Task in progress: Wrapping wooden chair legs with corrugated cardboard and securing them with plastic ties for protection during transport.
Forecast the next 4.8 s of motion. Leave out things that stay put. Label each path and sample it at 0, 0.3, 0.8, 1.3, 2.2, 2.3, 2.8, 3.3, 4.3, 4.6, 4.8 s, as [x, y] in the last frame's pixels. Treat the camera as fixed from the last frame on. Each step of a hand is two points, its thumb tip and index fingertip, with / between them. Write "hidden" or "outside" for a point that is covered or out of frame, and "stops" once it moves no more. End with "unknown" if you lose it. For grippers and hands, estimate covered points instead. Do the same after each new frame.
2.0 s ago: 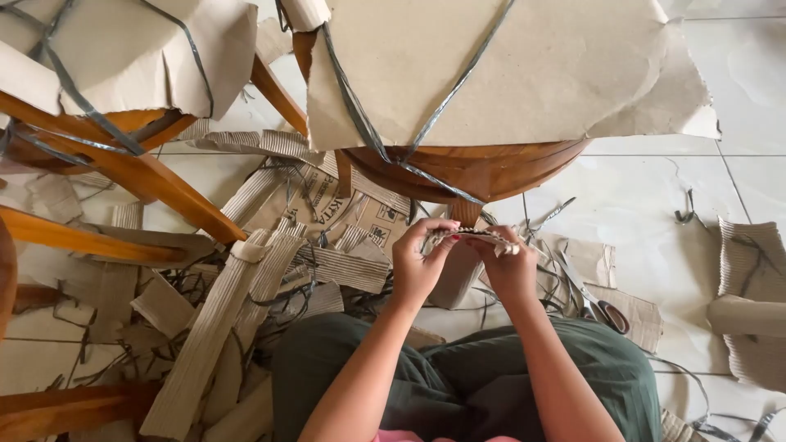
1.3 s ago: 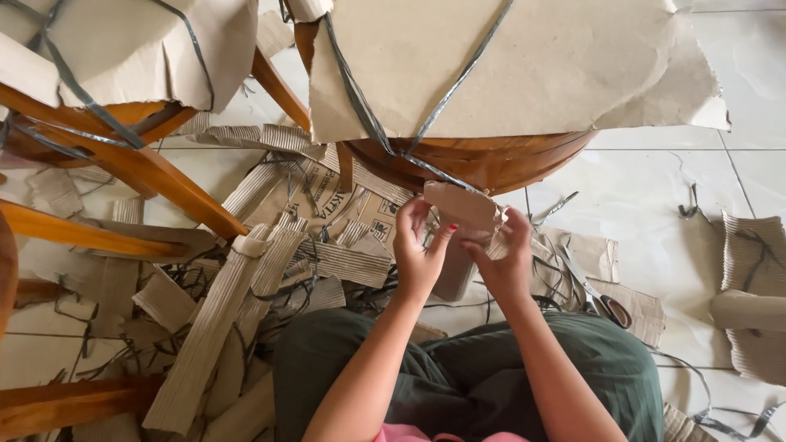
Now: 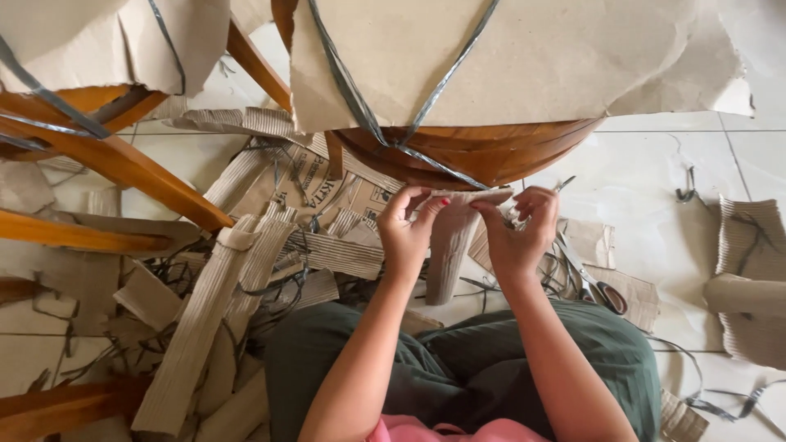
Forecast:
long black plastic tie: hidden hidden hidden [482, 251] [468, 269] [481, 253] [548, 225] [537, 247] [544, 264] [542, 260] [540, 246]
left hand: [456, 196]/[438, 190] [450, 197]/[441, 197] [463, 216]/[445, 209] [463, 219]/[444, 214] [465, 221]/[444, 218] [463, 220]/[444, 218] [461, 228]/[460, 237] [494, 274]/[495, 272] [522, 272]/[526, 263] [520, 262]/[518, 260] [517, 262]/[519, 258]
right hand: [473, 195]/[518, 198] [465, 209]/[500, 199] [459, 230]/[507, 192] [508, 254]/[494, 254] [469, 274]/[468, 279] [479, 249]/[482, 265] [590, 230]/[596, 236] [532, 266]/[546, 273] [556, 300]/[564, 302] [562, 276]/[558, 274] [542, 246]/[534, 237]

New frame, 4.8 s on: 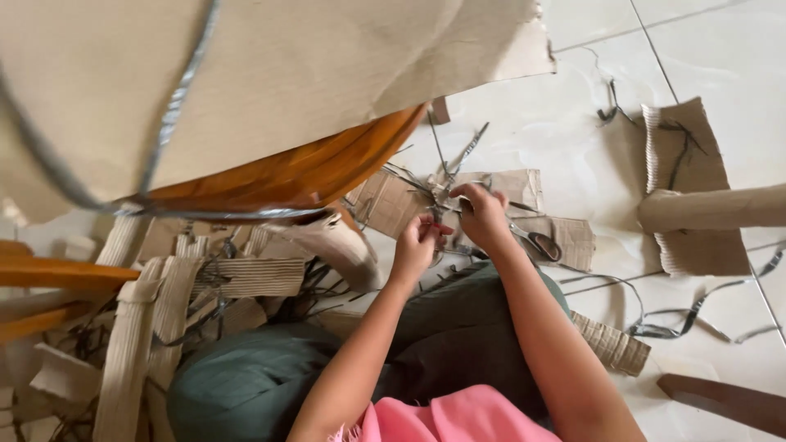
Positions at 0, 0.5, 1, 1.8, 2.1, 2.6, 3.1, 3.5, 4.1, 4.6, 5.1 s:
corrugated cardboard leg wrap: [338, 246] [338, 246] [338, 246] [331, 223] [333, 219] [350, 213] [368, 212] [354, 210] [361, 205] [369, 178] [358, 192]
long black plastic tie: [457, 206] [496, 218] stops
dark grey plastic tie: [437, 223] [386, 255] [353, 244] [387, 176] [364, 178] [386, 184] [342, 187] [307, 188] [319, 211] [340, 211] [322, 217]
left hand: [439, 228]/[440, 223] [374, 255]/[376, 251] [340, 253]/[346, 247] [339, 210]/[297, 197] [339, 208]/[305, 197] [327, 186]/[335, 178] [353, 171]/[351, 143] [326, 172]/[305, 174] [333, 228]/[342, 226] [327, 230]/[342, 244] [329, 228]/[333, 243]
right hand: [463, 204]/[453, 196] [380, 267]/[371, 230] [360, 254]/[363, 247] [398, 184]/[395, 177] [364, 193]/[350, 186] [354, 186]/[366, 189] [339, 190]/[378, 213] [359, 173]/[403, 144] [354, 176]/[395, 181] [369, 193]/[373, 188] [347, 195]/[359, 182]

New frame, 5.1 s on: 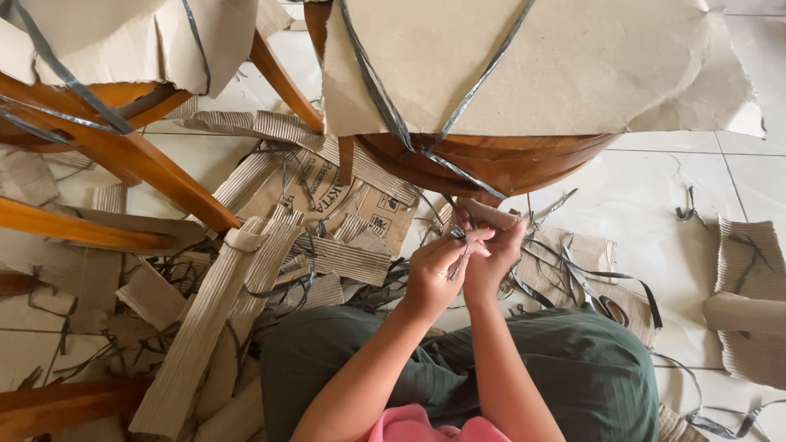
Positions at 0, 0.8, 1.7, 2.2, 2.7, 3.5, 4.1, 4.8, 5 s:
corrugated cardboard leg wrap: [484, 219] [491, 213] [483, 212] [486, 213] [459, 239] stops
dark grey plastic tie: [458, 230] [481, 214] [486, 218] [492, 223] [472, 229] [467, 225] [470, 230] [466, 230] [464, 224]
left hand: [480, 240]/[481, 253] [484, 219]/[494, 224] [486, 227]/[501, 231] [485, 237]/[489, 232] [476, 228]/[478, 224] [460, 215]/[457, 190] [483, 251]/[474, 246] [459, 229]/[455, 228] [457, 218]/[451, 221]
right hand: [471, 218]/[490, 210] [504, 215]/[504, 220] [493, 225]/[502, 210] [493, 243]/[481, 233] [486, 237]/[482, 248] [483, 231]/[478, 232] [500, 245]/[487, 243] [473, 238]/[478, 239] [480, 230]/[480, 239]

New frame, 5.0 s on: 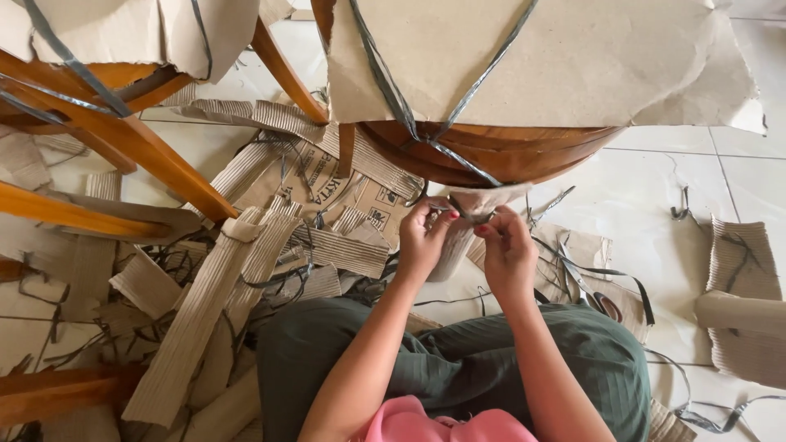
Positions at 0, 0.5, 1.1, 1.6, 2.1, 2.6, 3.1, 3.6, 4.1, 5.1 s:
left hand: [461, 210]/[456, 213] [455, 201]/[449, 201] [445, 198]/[441, 203] [465, 212]/[460, 211] [478, 220]/[479, 213] [471, 215]/[470, 221] [470, 208]/[466, 211] [457, 219]/[447, 199] [462, 225]/[436, 187] [452, 225]/[427, 202]
right hand: [485, 222]/[485, 231] [488, 226]/[489, 232] [489, 222]/[488, 227] [487, 218]/[487, 225] [475, 229]/[480, 236] [475, 213]/[478, 216] [484, 217]/[470, 216] [475, 218]/[465, 215] [475, 221]/[469, 221] [466, 230]/[463, 230]

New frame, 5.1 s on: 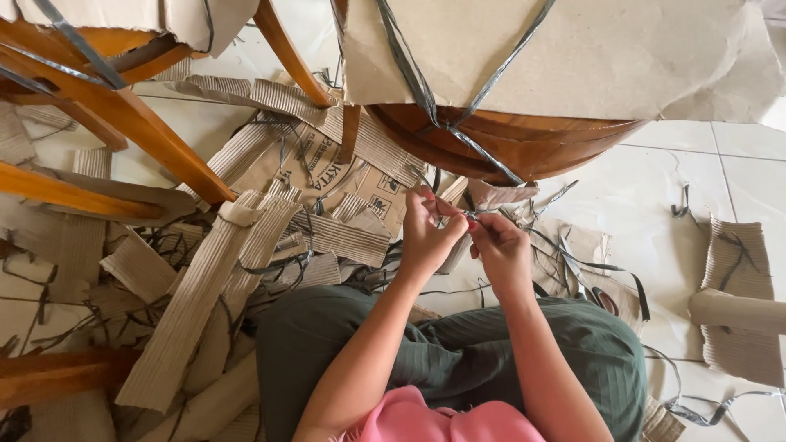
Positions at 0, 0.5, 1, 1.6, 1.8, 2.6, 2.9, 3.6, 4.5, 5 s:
thin grey plastic tie: hidden hidden [423, 290] [406, 248] [400, 239] [454, 267] [436, 275] [434, 223] [446, 214] [470, 239]
left hand: [459, 221]/[434, 196] [461, 209]/[436, 201] [406, 257]/[403, 240] [389, 242]/[389, 230] [389, 239]/[394, 224] [439, 253]/[440, 268] [430, 269]/[429, 272] [435, 229]/[423, 205] [426, 223]/[443, 217] [417, 257]/[419, 257]
right hand: [473, 226]/[470, 226] [499, 229]/[490, 227] [446, 291]/[445, 283] [390, 260]/[394, 259] [399, 254]/[402, 255] [473, 287]/[472, 269] [524, 304]/[523, 309] [525, 236]/[522, 239] [486, 224]/[483, 224] [477, 246]/[477, 246]

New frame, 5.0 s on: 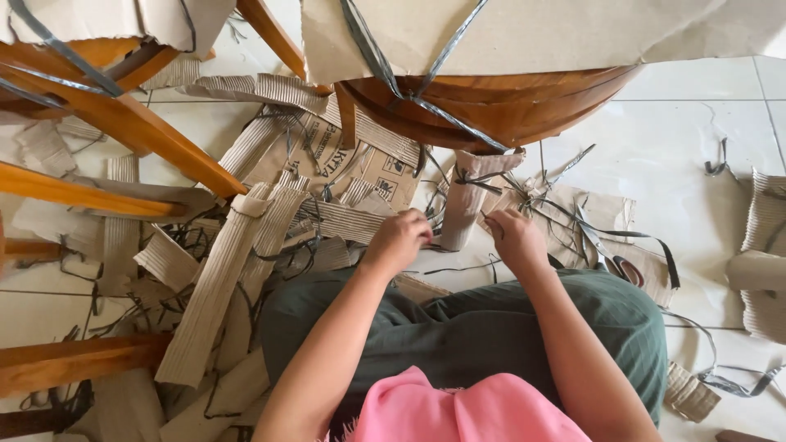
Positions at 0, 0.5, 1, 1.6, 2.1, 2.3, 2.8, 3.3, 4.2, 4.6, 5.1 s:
thin grey plastic tie: [479, 215] [473, 229] [459, 231] [455, 227] [461, 233] [461, 231] [452, 229] [461, 222] stops
left hand: [427, 237]/[428, 236] [461, 237]/[471, 227] [460, 232]/[469, 229] [457, 230]/[449, 210] [456, 233]/[467, 240] [454, 227]/[463, 246] [445, 225]/[455, 236] [450, 223]/[458, 232] [457, 226]/[462, 225] [455, 223]/[458, 223] [457, 227]/[447, 218]
right hand: [488, 222]/[488, 222] [471, 237]/[467, 237] [470, 231]/[465, 236] [467, 229]/[462, 229] [467, 234]/[465, 233] [469, 234]/[473, 235] [454, 243]/[464, 245] [470, 234]/[474, 234] [458, 230]/[461, 232] [462, 224]/[459, 226] [461, 223]/[460, 221]

